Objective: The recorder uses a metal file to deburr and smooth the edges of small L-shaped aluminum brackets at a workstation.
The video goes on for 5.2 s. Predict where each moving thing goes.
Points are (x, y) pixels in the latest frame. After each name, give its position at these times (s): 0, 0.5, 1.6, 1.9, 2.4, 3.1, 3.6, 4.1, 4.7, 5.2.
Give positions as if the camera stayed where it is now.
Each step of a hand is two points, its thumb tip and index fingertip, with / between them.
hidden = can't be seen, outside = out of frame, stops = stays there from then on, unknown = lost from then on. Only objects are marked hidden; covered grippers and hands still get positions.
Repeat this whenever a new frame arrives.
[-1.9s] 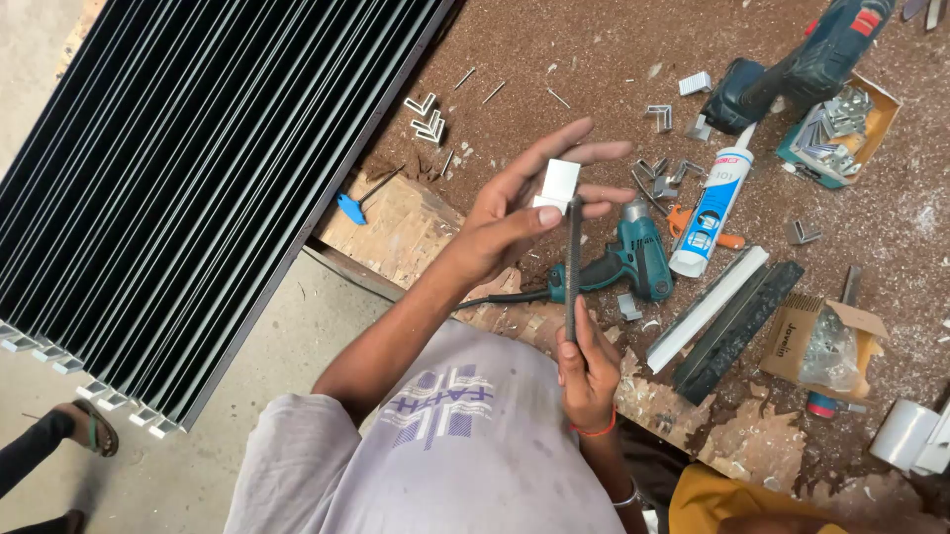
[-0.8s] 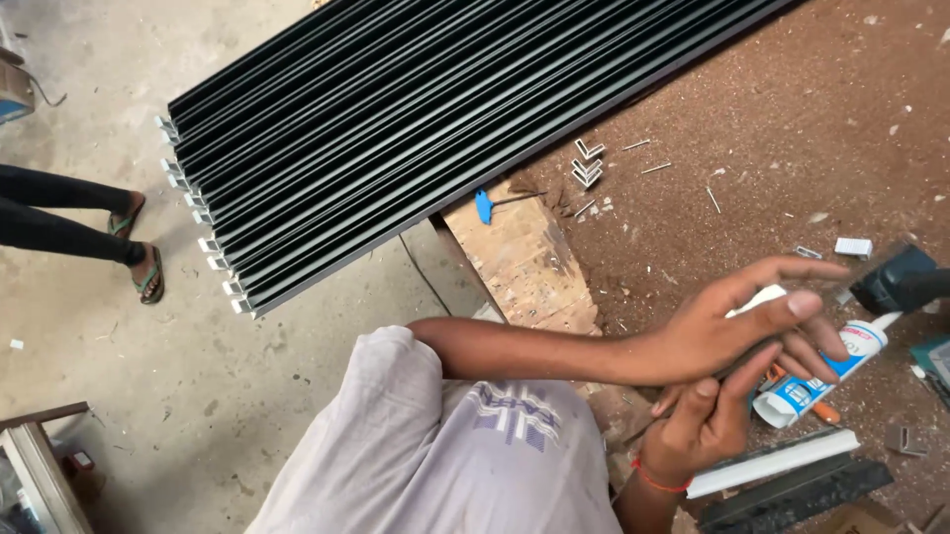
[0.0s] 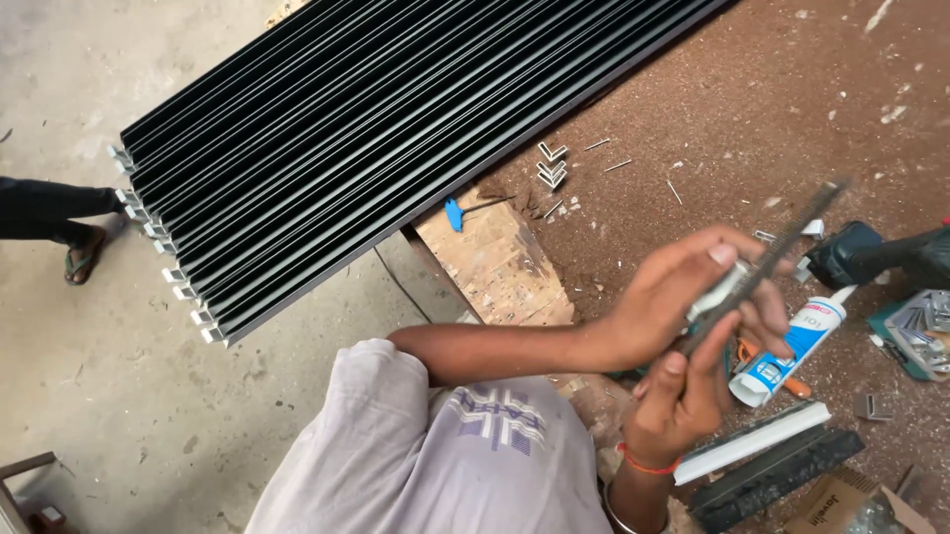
flat metal file: (757, 274) (695, 287) (745, 326) (683, 310) (677, 314) (667, 306) (701, 304) (734, 312) (712, 305) (658, 329)
L-shaped aluminum bracket: (717, 294) (700, 263) (714, 307) (707, 257) (713, 277) (725, 263) (722, 291) (719, 318) (734, 298) (728, 294)
left hand: (721, 233)/(771, 263) (706, 207)/(746, 250) (730, 266)/(758, 309) (724, 210)/(773, 237) (727, 235)/(763, 273) (726, 224)/(755, 256) (738, 251)/(775, 275) (732, 268)/(771, 287) (747, 241)/(778, 277) (738, 264)/(786, 286)
right hand: (681, 354)/(729, 311) (637, 369)/(676, 330) (703, 407)/(727, 341) (635, 382)/(681, 349) (627, 373)/(667, 339) (628, 370)/(662, 337) (639, 370)/(674, 332) (670, 367)/(718, 337) (661, 368)/(704, 338) (612, 380)/(648, 349)

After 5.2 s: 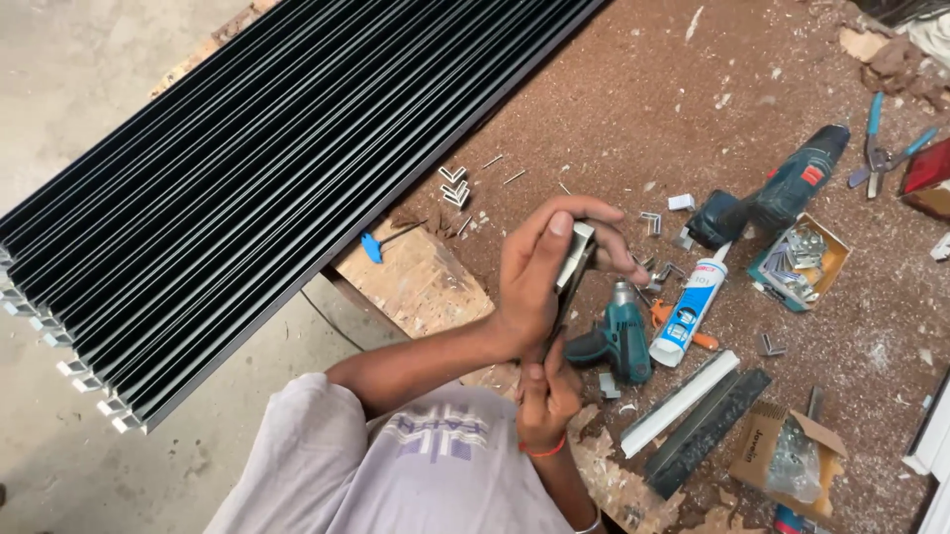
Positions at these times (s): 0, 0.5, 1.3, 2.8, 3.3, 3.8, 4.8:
flat metal file: (566, 304) (616, 261) (585, 269) (549, 325) (519, 332) (533, 354) (594, 327)
L-shaped aluminum bracket: (576, 252) (601, 278) (574, 283) (527, 239) (522, 257) (548, 276) (586, 331)
left hand: (569, 225)/(620, 230) (590, 244)/(637, 240) (566, 246)/(606, 254) (532, 286)/(554, 194) (519, 286)/(543, 196) (555, 311)/(563, 209) (597, 369)/(612, 262)
right hand: (543, 364)/(562, 325) (584, 338)/(605, 296) (556, 345)/(576, 306) (540, 395)/(551, 348) (518, 399)/(528, 355) (532, 403)/(540, 370) (553, 382)/(587, 366)

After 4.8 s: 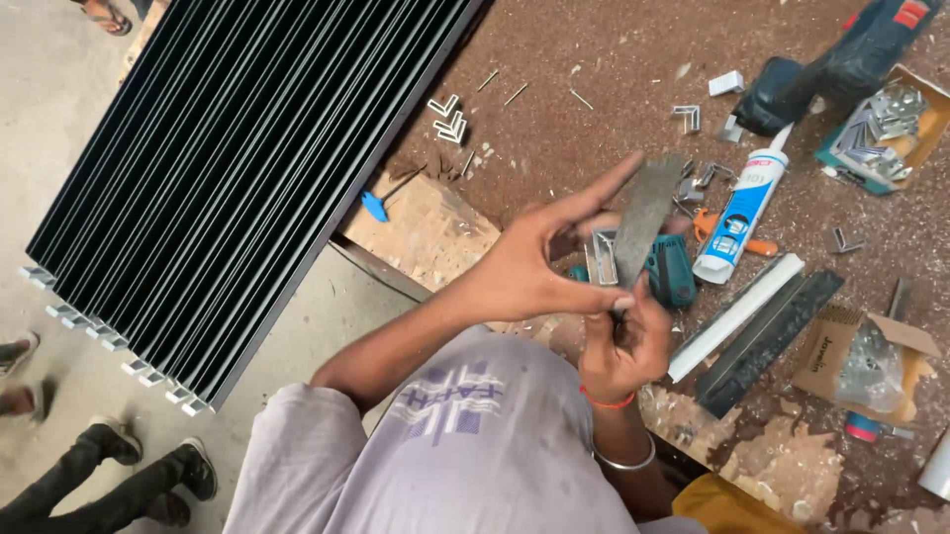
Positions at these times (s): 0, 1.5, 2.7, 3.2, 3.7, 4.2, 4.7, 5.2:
flat metal file: (640, 230) (538, 255) (597, 287) (641, 286) (584, 232) (566, 279) (555, 247) (559, 252)
L-shaped aluminum bracket: (603, 255) (486, 156) (578, 278) (555, 224) (572, 240) (514, 177) (534, 187) (524, 179)
left hand: (623, 299)/(629, 156) (528, 212)/(478, 40) (611, 320)/(582, 161) (589, 282)/(542, 117) (599, 272)/(600, 179) (475, 157)/(550, 159) (536, 195)/(549, 189) (542, 195)/(550, 155)
right hand: (597, 301)/(635, 277) (531, 305)/(561, 278) (585, 341)/(612, 313) (610, 341)/(648, 315) (570, 292)/(614, 271) (561, 330)/(592, 301) (565, 324)/(560, 277) (574, 329)/(568, 283)

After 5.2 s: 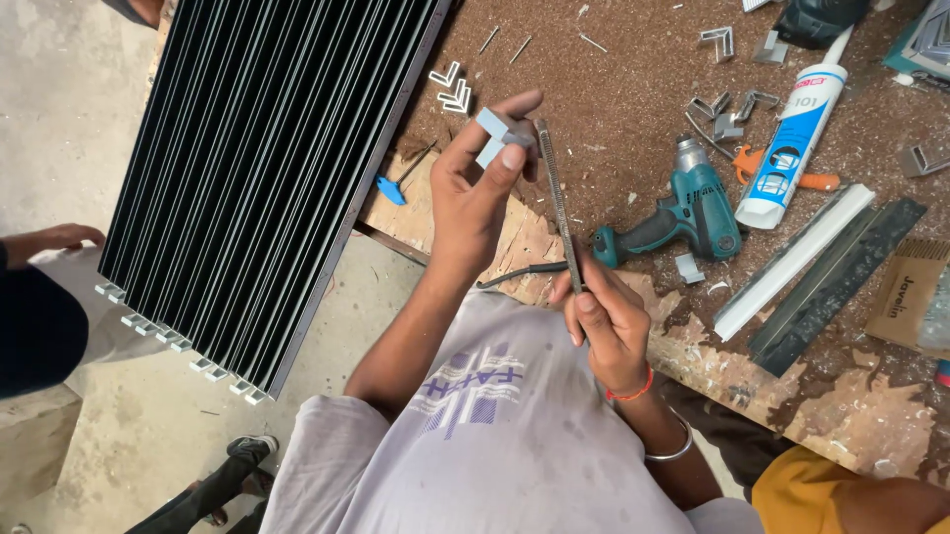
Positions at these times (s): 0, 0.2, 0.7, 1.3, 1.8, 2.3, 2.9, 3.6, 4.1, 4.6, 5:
flat metal file: (561, 211) (568, 212) (579, 220) (616, 210) (627, 197) (693, 142) (636, 190) (645, 215) (668, 217) (625, 215) (711, 140)
L-shaped aluminum bracket: (502, 136) (496, 138) (526, 145) (587, 206) (601, 156) (630, 201) (588, 155) (602, 200) (582, 219) (557, 205) (497, 102)
left hand: (521, 153)/(531, 102) (520, 153)/(515, 106) (529, 172)/(534, 112) (591, 222)/(601, 176) (595, 165)/(607, 120) (614, 207)/(631, 159) (587, 158)/(600, 116) (606, 197)/(627, 151) (553, 204)/(617, 198) (568, 233)/(604, 195) (510, 128)/(512, 95)
right hand: (586, 294)/(577, 242) (591, 297)/(581, 243) (588, 297)/(599, 247) (597, 284)/(623, 243) (598, 282)/(626, 239) (633, 258)/(664, 197) (613, 298)/(639, 235) (610, 309)/(642, 258) (629, 312)/(668, 258) (595, 306)/(627, 258) (657, 237)/(708, 185)

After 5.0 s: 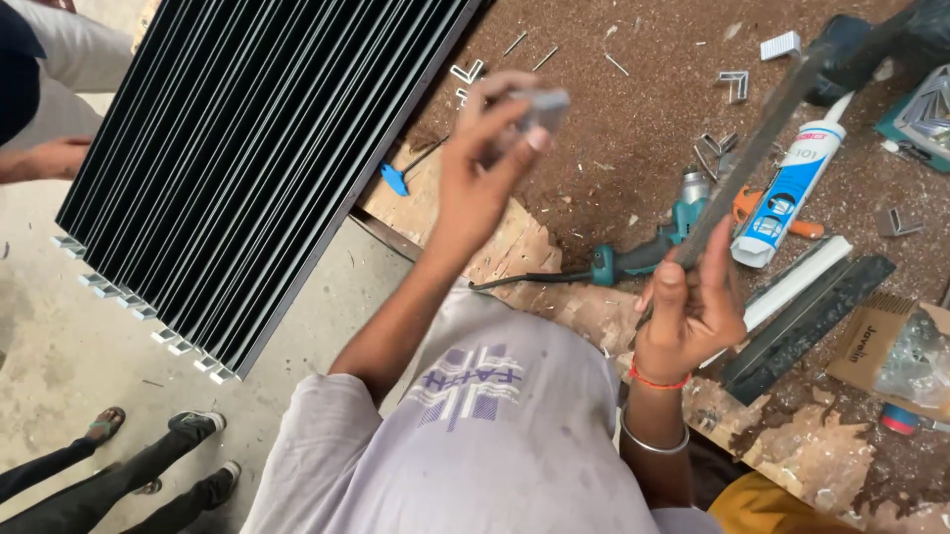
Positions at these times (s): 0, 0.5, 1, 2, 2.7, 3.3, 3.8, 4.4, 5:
flat metal file: (735, 178) (634, 219) (634, 214) (676, 235) (647, 231) (650, 221) (650, 203) (646, 211) (732, 198)
L-shaped aluminum bracket: (540, 113) (466, 31) (478, 56) stops
L-shaped aluminum bracket: (735, 83) (735, 83) (735, 83) (749, 94) (662, 163) (630, 218) (611, 231) (631, 195) (650, 203)
left hand: (542, 139)/(548, 106) (462, 46)/(457, 35) (470, 56)/(458, 58) (731, 99)/(731, 84) (640, 184)/(663, 156) (631, 219)/(640, 197) (622, 226)/(623, 213) (632, 203)/(632, 186) (648, 215)/(665, 190)
right hand: (671, 264)/(725, 220) (616, 281)/(643, 248) (618, 273)/(642, 242) (654, 291)/(688, 261) (642, 290)/(674, 253) (628, 284)/(657, 246) (618, 278)/(646, 232) (622, 285)/(644, 242) (688, 285)/(727, 239)

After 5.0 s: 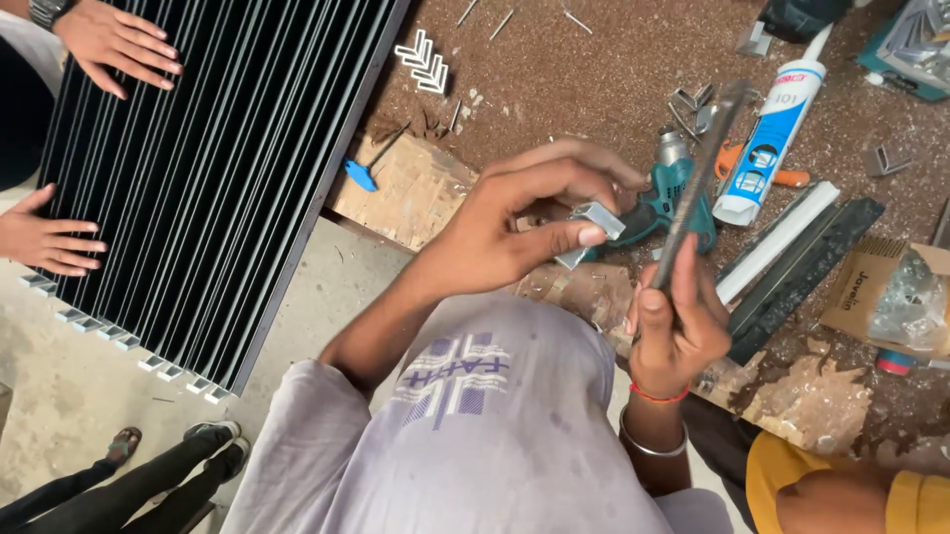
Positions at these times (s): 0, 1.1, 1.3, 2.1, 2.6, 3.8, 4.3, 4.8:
flat metal file: (692, 193) (598, 207) (583, 226) (635, 205) (619, 210) (586, 198) (647, 267) (657, 171)
L-shaped aluminum bracket: (592, 231) (596, 174) (584, 157) (611, 262) (608, 242) (567, 292) (586, 256) (589, 284)
left hand: (599, 232)/(614, 203) (569, 159)/(579, 134) (541, 125)/(559, 108) (592, 227)/(600, 200) (601, 221)/(606, 189) (560, 223)/(563, 197) (589, 205)/(594, 175) (600, 218)/(609, 188)
right hand: (656, 289)/(691, 236) (593, 284)/(621, 242) (585, 291)/(610, 251) (614, 290)/(628, 232) (608, 300)/(622, 242) (591, 291)/(600, 239) (612, 347)/(623, 294) (620, 280)/(639, 220)

